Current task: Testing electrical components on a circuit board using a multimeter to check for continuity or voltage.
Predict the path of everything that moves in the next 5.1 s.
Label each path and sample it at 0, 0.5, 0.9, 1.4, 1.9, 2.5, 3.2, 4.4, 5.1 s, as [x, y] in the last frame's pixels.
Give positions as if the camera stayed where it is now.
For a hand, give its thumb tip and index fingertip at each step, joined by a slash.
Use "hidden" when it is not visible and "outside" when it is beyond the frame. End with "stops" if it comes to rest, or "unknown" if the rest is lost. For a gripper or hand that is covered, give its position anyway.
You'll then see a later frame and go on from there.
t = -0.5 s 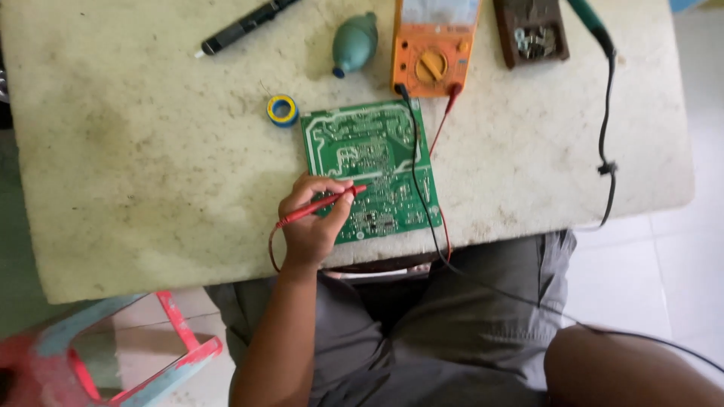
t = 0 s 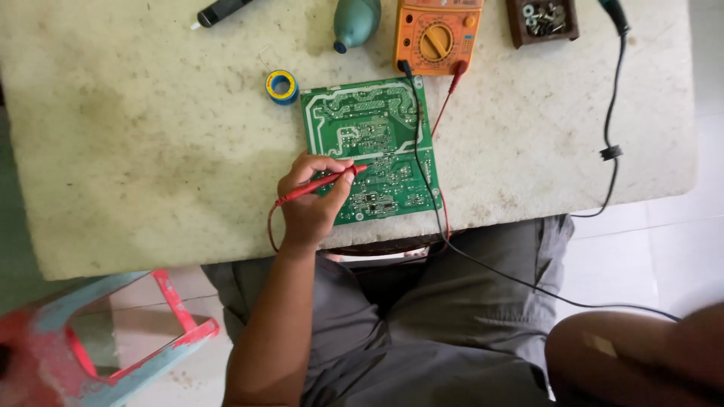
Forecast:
left hand: [352, 177]/[342, 173] [350, 175]/[343, 173] [356, 185]/[349, 182] [360, 186]/[353, 183] stops

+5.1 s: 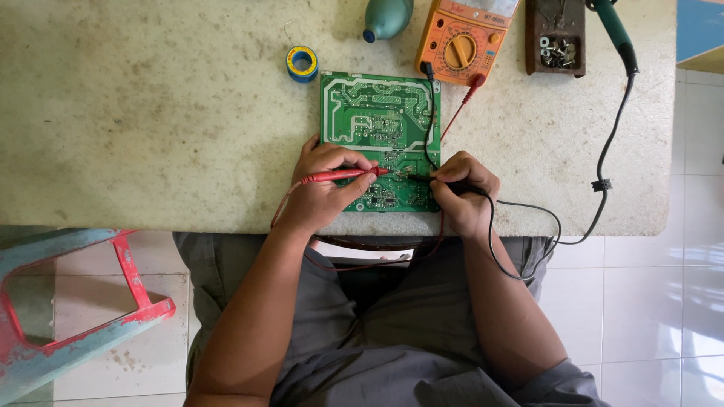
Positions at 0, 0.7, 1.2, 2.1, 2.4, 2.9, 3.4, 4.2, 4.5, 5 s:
red multimeter probe: [345, 174] [319, 170] stops
black multimeter probe: [447, 184] [448, 183] [448, 182] [446, 183] [457, 182] [438, 195] stops
left hand: [374, 178]/[369, 170] [349, 169]/[340, 169] stops
right hand: [433, 180]/[440, 181] [433, 180]/[440, 181] [433, 181]/[440, 181] [432, 181]/[440, 182] [438, 180]/[448, 183] [421, 190]/[431, 197] stops

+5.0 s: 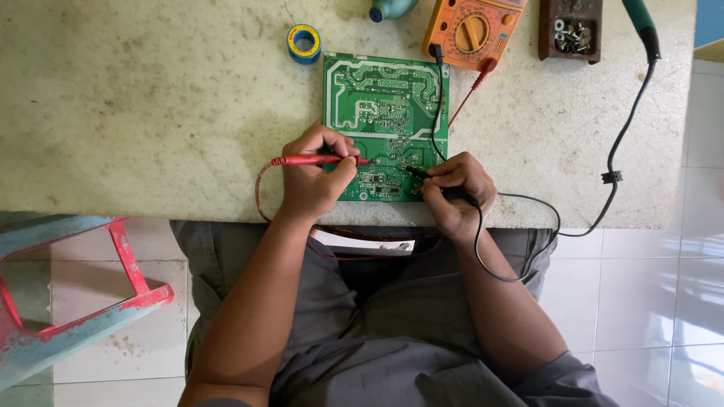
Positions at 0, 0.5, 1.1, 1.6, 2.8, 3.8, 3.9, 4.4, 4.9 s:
red multimeter probe: [322, 159] [322, 160] [328, 160] [328, 160] [328, 158] [327, 158] [327, 158] [340, 158] [337, 157]
left hand: [352, 159]/[344, 160] [354, 161]/[345, 160] [359, 161]/[352, 161] [357, 159]/[350, 160] [358, 159]/[352, 158] [356, 159]/[352, 158] [356, 159]/[352, 158] [372, 157]/[364, 156] [367, 155]/[359, 154]

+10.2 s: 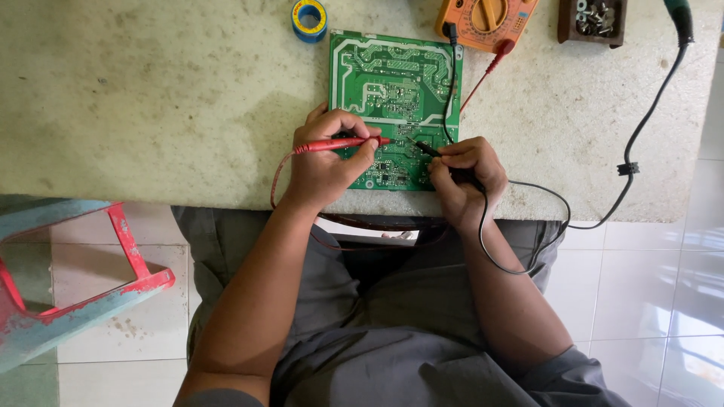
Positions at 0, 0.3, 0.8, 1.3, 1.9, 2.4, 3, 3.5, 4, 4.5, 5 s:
red multimeter probe: [342, 144] [336, 142] [334, 134] [359, 136] [372, 159] [365, 150] stops
black multimeter probe: [451, 165] [474, 169] [483, 161] [476, 168] [472, 176] [467, 173] [466, 171] stops
left hand: [373, 143]/[366, 140] [370, 141]/[360, 138] [372, 130]/[362, 126] [399, 137]/[398, 127] [403, 153]/[404, 146] [399, 152]/[396, 143] [397, 155]/[394, 148] stops
right hand: [437, 157]/[445, 163] [459, 160]/[467, 155] [457, 150]/[474, 155] [447, 160]/[465, 162] [449, 166]/[456, 175] [444, 163]/[451, 173] [442, 162]/[451, 172] stops

